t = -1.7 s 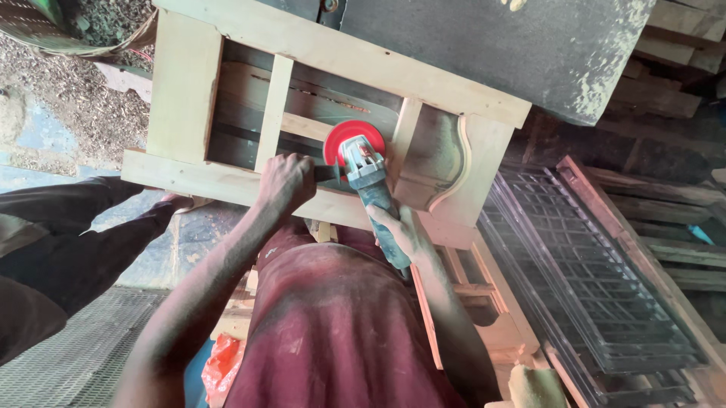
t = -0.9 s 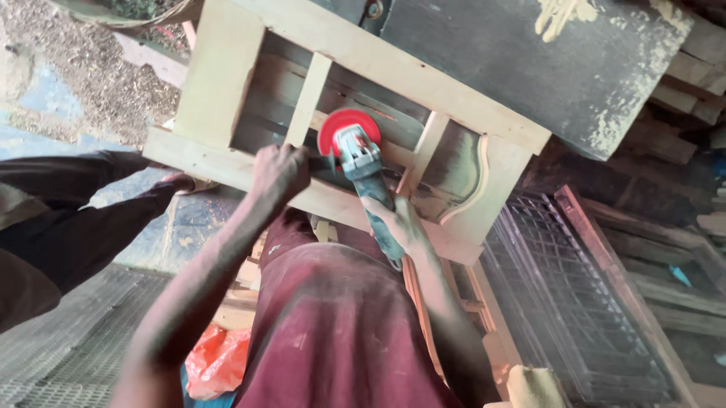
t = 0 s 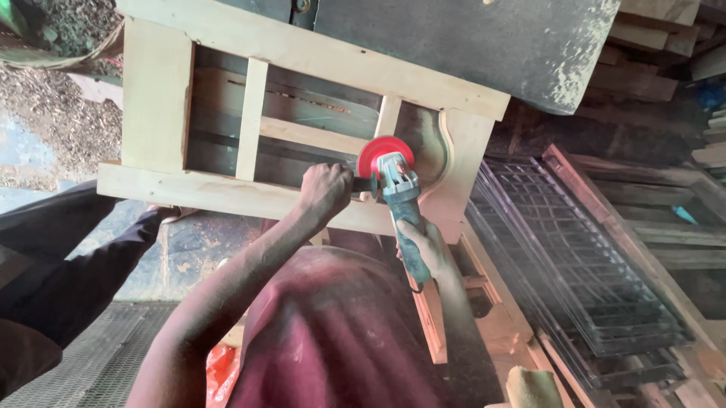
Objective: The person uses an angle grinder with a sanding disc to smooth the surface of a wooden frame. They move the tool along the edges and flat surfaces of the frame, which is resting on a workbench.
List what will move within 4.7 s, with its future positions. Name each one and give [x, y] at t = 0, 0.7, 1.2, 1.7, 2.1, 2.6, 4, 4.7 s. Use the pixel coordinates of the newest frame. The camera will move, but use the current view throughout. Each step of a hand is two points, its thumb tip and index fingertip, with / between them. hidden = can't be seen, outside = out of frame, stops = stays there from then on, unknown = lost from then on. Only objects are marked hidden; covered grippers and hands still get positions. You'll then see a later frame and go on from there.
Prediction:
angle grinder with red sanding disc: [400, 194] [394, 154] [392, 145] [379, 193] [384, 143] [374, 229] [395, 280] [397, 276]
left hand: [346, 182]/[343, 184] [339, 130]/[337, 135] [335, 122]/[332, 126] [330, 170]/[324, 175] [330, 114]/[325, 115] [326, 209]/[325, 210] [340, 267]/[338, 270] [342, 261]/[339, 263]
right hand: [402, 223]/[400, 227] [393, 182]/[389, 190] [391, 172]/[387, 183] [378, 221]/[373, 225] [383, 170]/[378, 179] [371, 257]/[366, 256] [397, 310]/[397, 305] [397, 306]/[397, 303]

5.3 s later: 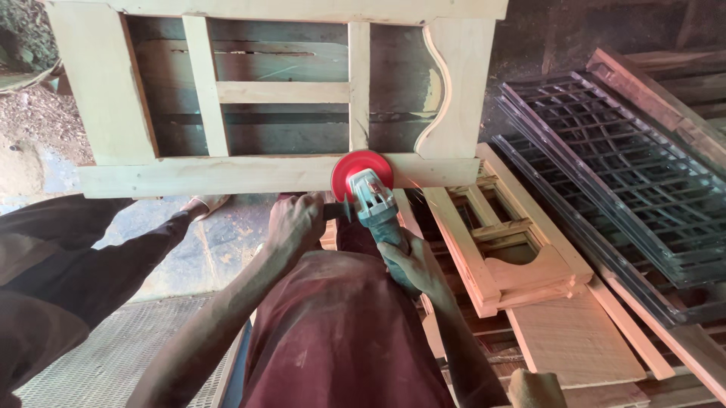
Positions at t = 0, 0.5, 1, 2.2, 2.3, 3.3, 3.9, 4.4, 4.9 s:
angle grinder with red sanding disc: [378, 214] [319, 208] [356, 221] [374, 221] [344, 222] [148, 210] [111, 203] [170, 217] [229, 227]
left hand: [315, 207]/[312, 210] [257, 218]/[259, 215] [300, 222]/[300, 224] [315, 217]/[314, 217] [285, 219]/[286, 219] [114, 232]/[116, 243] [87, 232]/[90, 240] [140, 239]/[138, 244] [187, 243]/[185, 240]
right hand: [382, 246]/[384, 245] [324, 243]/[330, 232] [358, 254]/[360, 255] [376, 254]/[375, 252] [346, 256]/[346, 249] [142, 243]/[179, 230] [101, 235]/[146, 223] [156, 251]/[190, 235] [227, 262]/[254, 251]

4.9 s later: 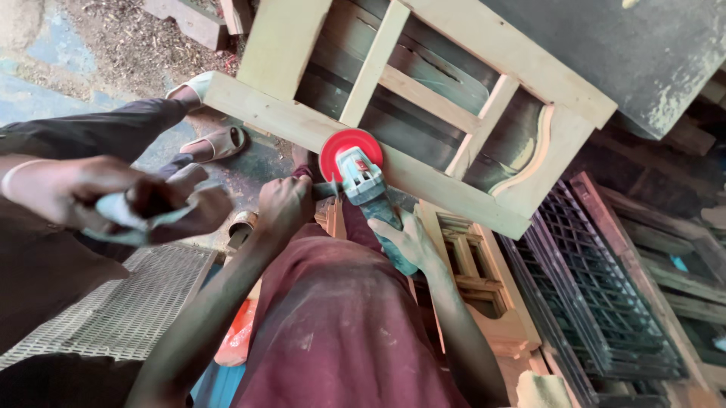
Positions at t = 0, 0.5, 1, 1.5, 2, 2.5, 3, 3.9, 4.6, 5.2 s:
angle grinder with red sanding disc: [365, 190] [330, 175] [335, 191] [410, 216] [473, 235] [507, 231] [522, 221] [507, 212] [546, 195] [558, 162]
left hand: [306, 189]/[303, 185] [269, 174]/[264, 186] [276, 191]/[271, 190] [351, 204]/[350, 200] [421, 219]/[419, 219] [455, 217]/[454, 213] [477, 203]/[474, 197] [460, 198]/[457, 186] [504, 166]/[503, 165] [523, 129]/[521, 124]
right hand: [373, 223]/[380, 220] [338, 207]/[348, 202] [342, 224]/[348, 215] [416, 246]/[416, 241] [478, 261]/[475, 258] [514, 259]/[508, 255] [526, 248]/[518, 245] [509, 239]/[500, 234] [543, 218]/[531, 220] [551, 183]/[539, 188]

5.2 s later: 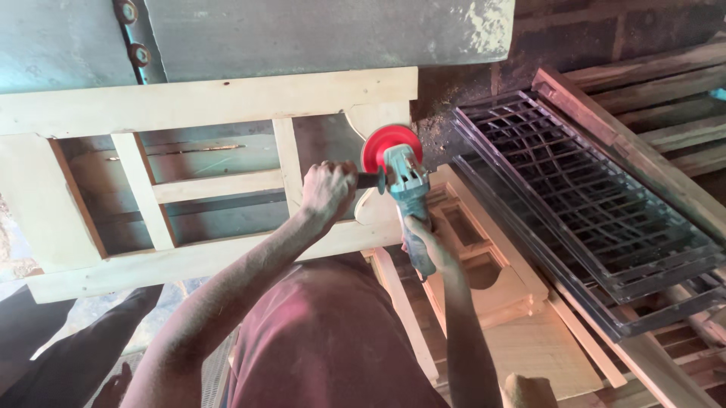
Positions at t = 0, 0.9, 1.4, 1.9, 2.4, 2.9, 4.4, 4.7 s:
angle grinder with red sanding disc: [408, 189] [400, 161] [398, 178] [414, 223] [399, 154] [415, 230] [403, 159] [409, 138]
left hand: [347, 178]/[343, 173] [335, 153]/[332, 146] [333, 172]/[329, 174] [356, 211]/[351, 216] [334, 146]/[331, 146] [356, 223]/[354, 224] [341, 142]/[340, 143] [343, 121]/[345, 121]
right hand: [408, 220]/[406, 224] [404, 198]/[402, 199] [399, 210]/[399, 213] [416, 253]/[416, 234] [402, 188]/[399, 194] [414, 259]/[408, 254] [399, 191]/[395, 198] [406, 166]/[400, 175]

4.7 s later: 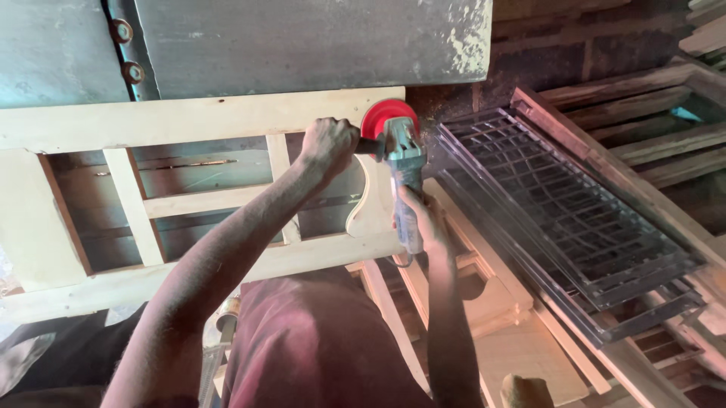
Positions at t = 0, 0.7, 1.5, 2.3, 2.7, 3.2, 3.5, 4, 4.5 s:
angle grinder with red sanding disc: [405, 161] [376, 155] [417, 171] [419, 170] [339, 171] [332, 174] [455, 159] [440, 161] [330, 169]
left hand: [341, 147]/[343, 147] [306, 148]/[303, 152] [347, 171]/[346, 165] [352, 168]/[350, 164] [271, 173]/[268, 179] [258, 179]/[259, 186] [388, 157]/[393, 154] [370, 160]/[373, 154] [259, 174]/[259, 180]
right hand: [404, 189]/[398, 197] [375, 187]/[377, 198] [421, 200]/[419, 200] [421, 199]/[418, 202] [345, 203]/[352, 208] [339, 208]/[344, 211] [456, 190]/[451, 199] [441, 193]/[436, 199] [335, 204]/[345, 211]

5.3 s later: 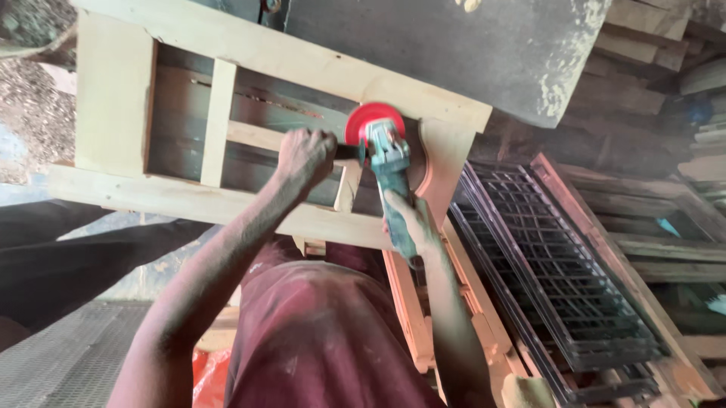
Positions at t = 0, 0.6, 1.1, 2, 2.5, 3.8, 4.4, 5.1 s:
angle grinder with red sanding disc: [389, 163] [377, 186] [365, 223] [319, 222] [257, 206] [197, 138] [204, 116] [203, 185]
left hand: [325, 150]/[323, 152] [313, 168]/[309, 171] [300, 202]/[297, 204] [256, 208]/[250, 212] [188, 202]/[185, 207] [140, 134]/[135, 143] [152, 115]/[146, 125] [144, 183]/[143, 191]
right hand: [389, 195]/[386, 202] [376, 215]/[375, 224] [363, 251]/[362, 259] [317, 254]/[322, 258] [254, 239]/[266, 244] [178, 170]/[205, 184] [181, 148]/[209, 166] [192, 220]/[218, 223]

